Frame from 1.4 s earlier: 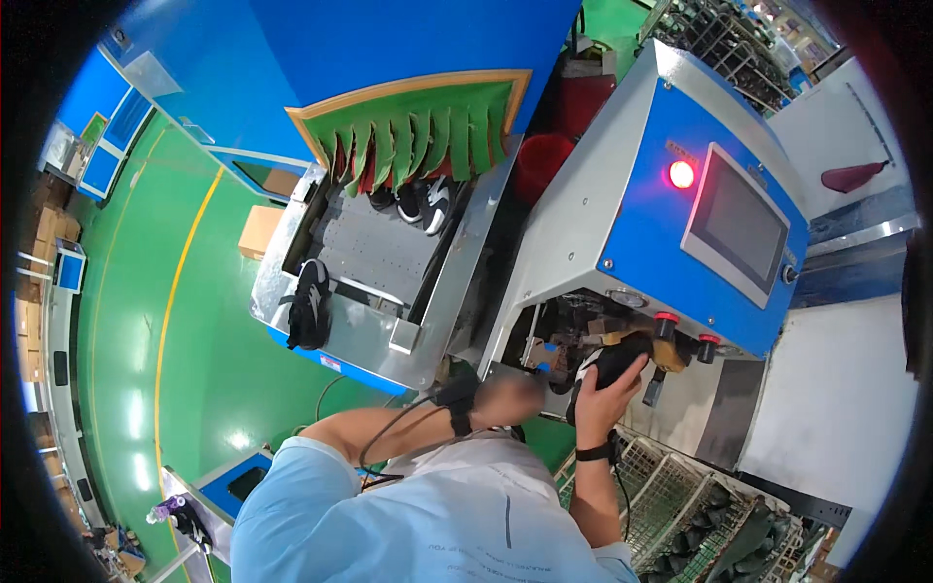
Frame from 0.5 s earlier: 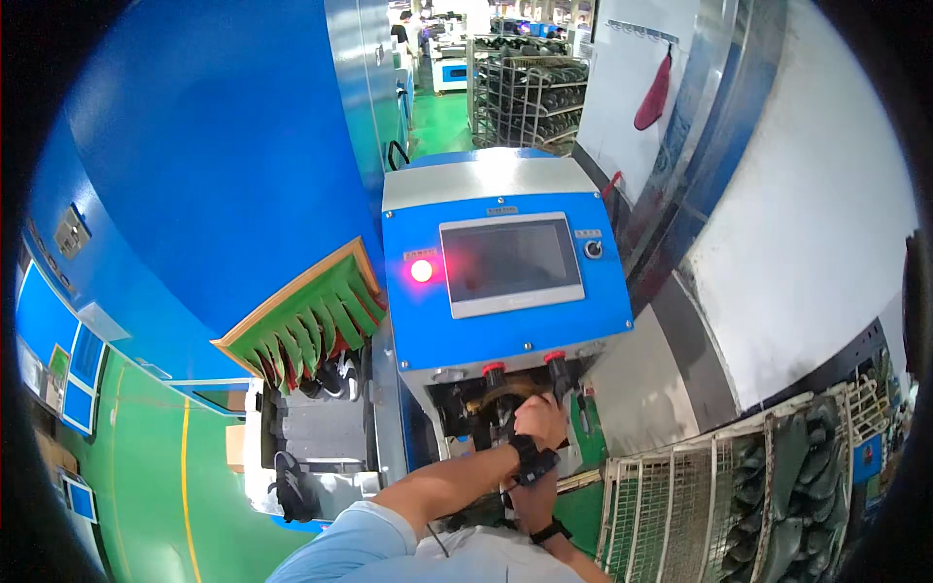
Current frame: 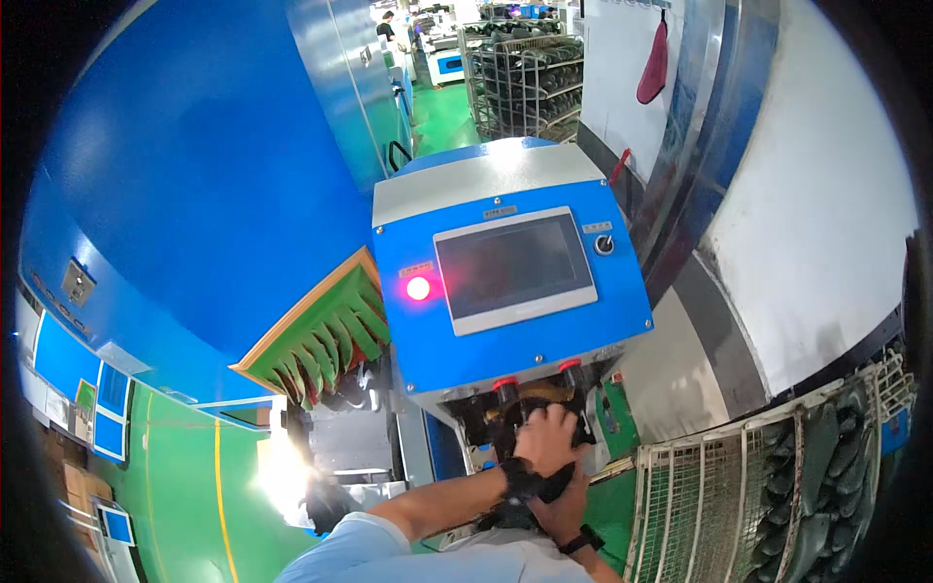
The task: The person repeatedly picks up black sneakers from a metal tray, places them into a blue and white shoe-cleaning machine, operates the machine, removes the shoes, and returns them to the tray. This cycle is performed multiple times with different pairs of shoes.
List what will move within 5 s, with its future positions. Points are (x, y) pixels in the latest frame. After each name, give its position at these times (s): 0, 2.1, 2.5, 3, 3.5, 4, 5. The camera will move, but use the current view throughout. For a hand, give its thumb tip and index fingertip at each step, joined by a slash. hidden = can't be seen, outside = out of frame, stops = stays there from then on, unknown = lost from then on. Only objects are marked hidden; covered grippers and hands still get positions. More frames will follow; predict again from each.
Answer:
black and white sneaker: (325, 501) hidden (317, 493) outside hidden hidden hidden
black and white sneaker: (561, 426) (520, 538) (350, 491) outside hidden hidden hidden
left hand: (582, 434)/(566, 417) (493, 548)/(491, 540) (357, 523)/(349, 520) outside outside outside (444, 565)/(445, 566)
right hand: (534, 491)/(571, 459) outside (676, 491)/(669, 485) (534, 493)/(535, 483) (549, 501)/(544, 489) (610, 531)/(621, 526) (602, 536)/(604, 533)

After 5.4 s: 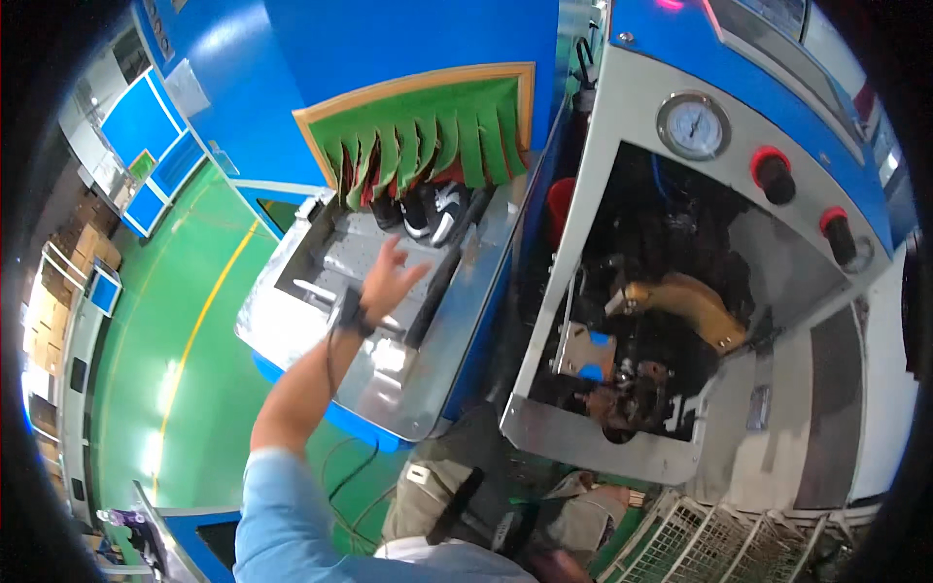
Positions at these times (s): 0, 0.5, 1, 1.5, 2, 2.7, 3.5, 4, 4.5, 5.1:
black and white sneaker: (446, 213) (463, 206) (447, 410) (572, 517) (635, 541) (693, 380) (713, 387) (692, 439) (537, 538) (528, 542)
green shoe last: hidden hidden hidden (554, 480) (634, 493) hidden hidden hidden (655, 420) outside
left hand: (419, 270)/(390, 241) (467, 230)/(449, 209) (397, 456)/(390, 417) (542, 515)/(548, 494) (546, 526)/(555, 526) (536, 518)/(529, 517) (569, 485)/(563, 474) (723, 386)/(700, 365) (527, 513)/(529, 517) (503, 529)/(509, 516)
right hand: (535, 551)/(543, 540) (533, 555)/(542, 541) (488, 482)/(523, 433) (530, 548)/(621, 503) (658, 542)/(672, 481) (680, 359)/(724, 294) (684, 408)/(769, 361) (669, 438)/(713, 410) (594, 541)/(648, 484) outside

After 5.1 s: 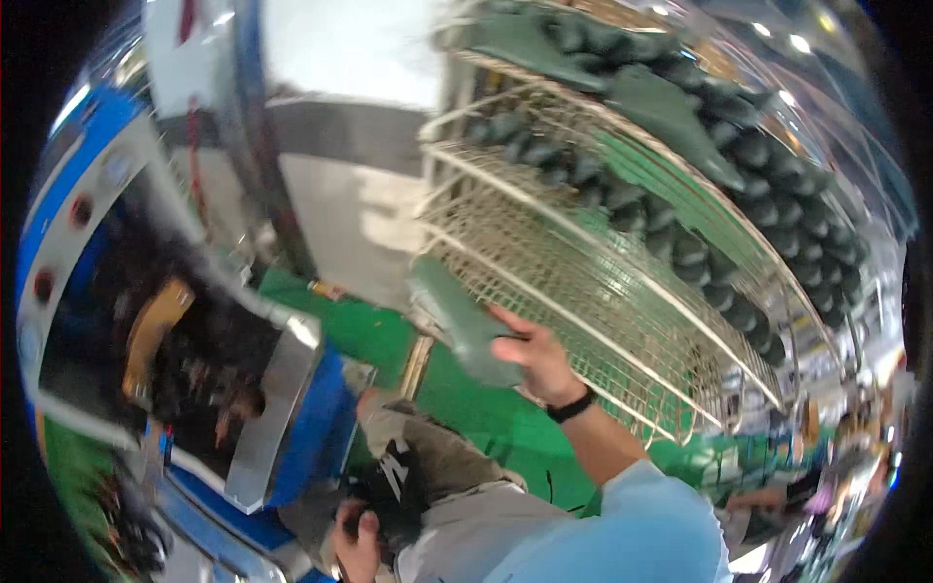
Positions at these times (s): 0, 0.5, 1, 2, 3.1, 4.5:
black and white sneaker: (386, 493) (428, 461) outside outside stops
black and white sneaker: hidden hidden hidden (145, 579) (301, 414) (228, 347)
green shoe last: (464, 321) (763, 314) hidden hidden hidden hidden
green shoe last: hidden hidden hidden hidden (273, 486) (151, 364)
left hand: (367, 517)/(361, 508) (419, 486)/(405, 488) outside outside (349, 520)/(335, 529) (269, 450)/(286, 449)
right hand: (495, 347)/(489, 308) (767, 329)/(757, 318) (674, 269)/(661, 279) (301, 483)/(299, 472) (252, 407)/(224, 355) (201, 372)/(172, 305)

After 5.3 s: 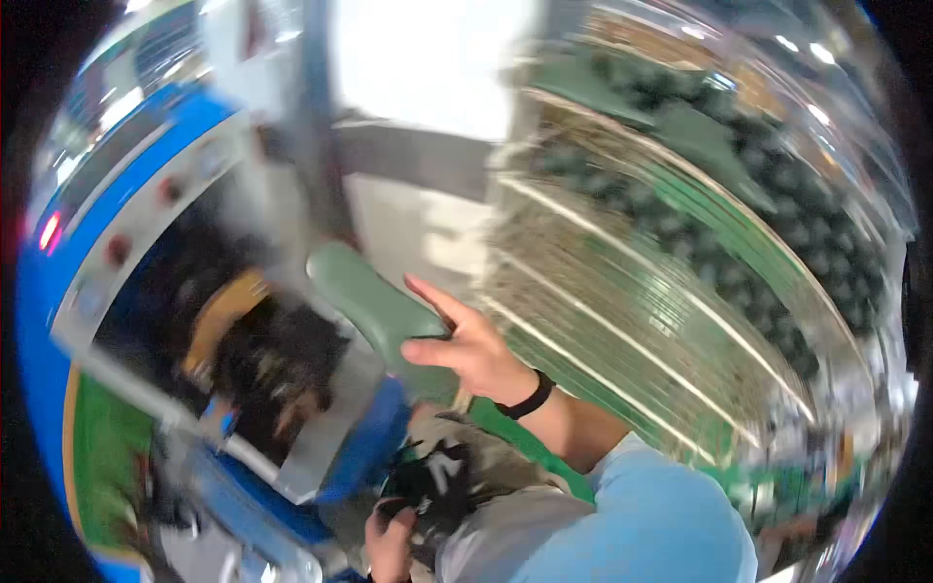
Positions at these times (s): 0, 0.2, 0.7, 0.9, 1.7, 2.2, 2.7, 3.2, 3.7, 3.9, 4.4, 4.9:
black and white sneaker: (433, 482) (466, 482) (477, 478) (396, 533) outside hidden hidden hidden hidden hidden hidden hidden
black and white sneaker: (172, 500) (172, 500) (172, 500) (172, 500) (172, 500) (172, 500) (170, 499) (232, 560) (378, 456) (393, 405) (307, 326) (301, 321)
green shoe last: (379, 316) (693, 321) (811, 355) hidden hidden hidden hidden hidden hidden hidden hidden hidden
left hand: (427, 506)/(421, 495) (444, 494)/(434, 483) (447, 500)/(443, 489) outside/(343, 572) outside unknown
right hand: (429, 340)/(418, 292) (717, 343)/(710, 320) (808, 355)/(806, 356) (800, 326)/(794, 322) (369, 427)/(370, 431) (366, 507)/(362, 507) (444, 461)/(439, 458) (366, 528)/(319, 467) (409, 480)/(374, 408) (409, 381)/(361, 352) (285, 335)/(255, 288) (277, 322)/(248, 275)

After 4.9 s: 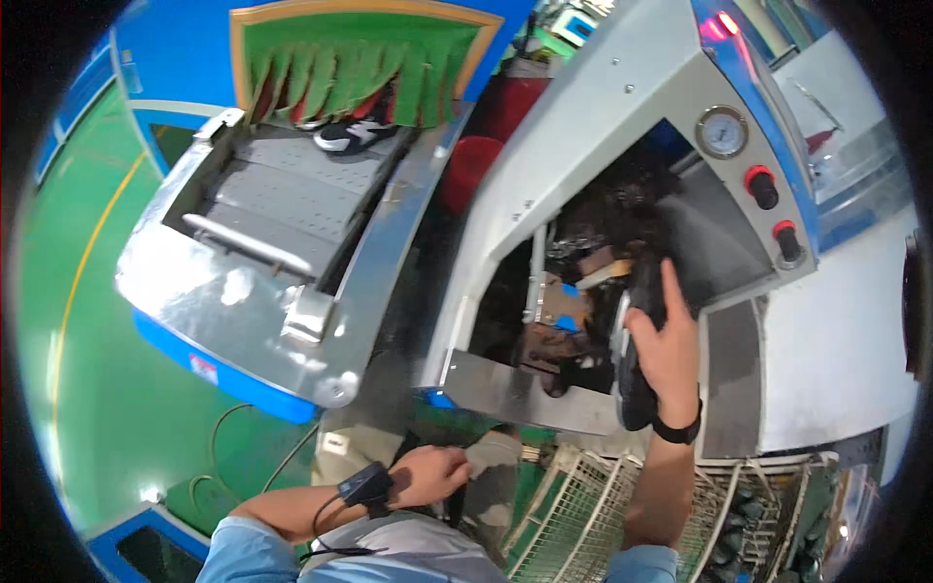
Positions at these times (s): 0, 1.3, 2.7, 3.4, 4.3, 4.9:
black and white sneaker: (640, 338) (463, 508) (150, 253) stops
black and white sneaker: hidden hidden (295, 140) (263, 173) (649, 442) (649, 340)
green shoe last: hidden hidden hidden (244, 134) (616, 394) (623, 334)
left hand: (474, 469)/(464, 468) (444, 514)/(446, 488) (260, 145)/(241, 153) (260, 226)/(267, 219) (522, 514)/(511, 515) (545, 381)/(546, 393)
right hand: (635, 313)/(667, 261) (672, 493)/(712, 469) (519, 464)/(517, 454) (443, 442)/(454, 397) (650, 449)/(678, 387) (638, 311)/(663, 259)

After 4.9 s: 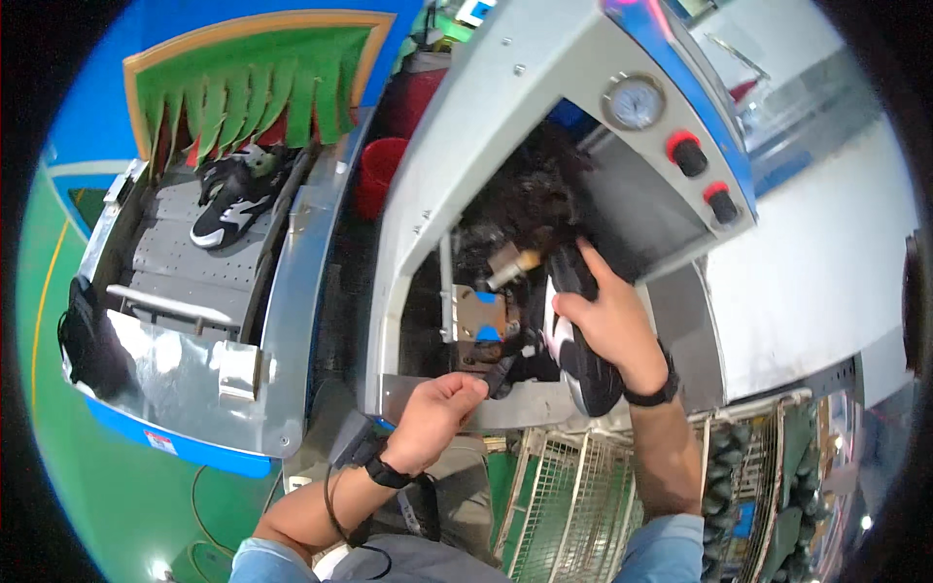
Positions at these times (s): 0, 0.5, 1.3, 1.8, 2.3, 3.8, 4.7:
black and white sneaker: (580, 328) (586, 325) (485, 511) (254, 436) (97, 307) hidden hidden
black and white sneaker: (236, 208) (236, 208) (236, 208) (236, 208) (236, 208) (222, 210) (497, 478)
green shoe last: (550, 329) (545, 278) (594, 365) (738, 464) hidden hidden hidden
left hand: (480, 388)/(484, 399) (507, 445)/(508, 448) (444, 523)/(439, 496) (291, 486)/(286, 453) (109, 333)/(96, 337) (257, 208)/(235, 181) (449, 477)/(439, 490)
right hand: (562, 301)/(582, 241) (582, 320)/(634, 262) (606, 390)/(591, 345) (739, 463)/(744, 469) (657, 451)/(666, 434) (465, 509)/(463, 495) (513, 483)/(536, 422)

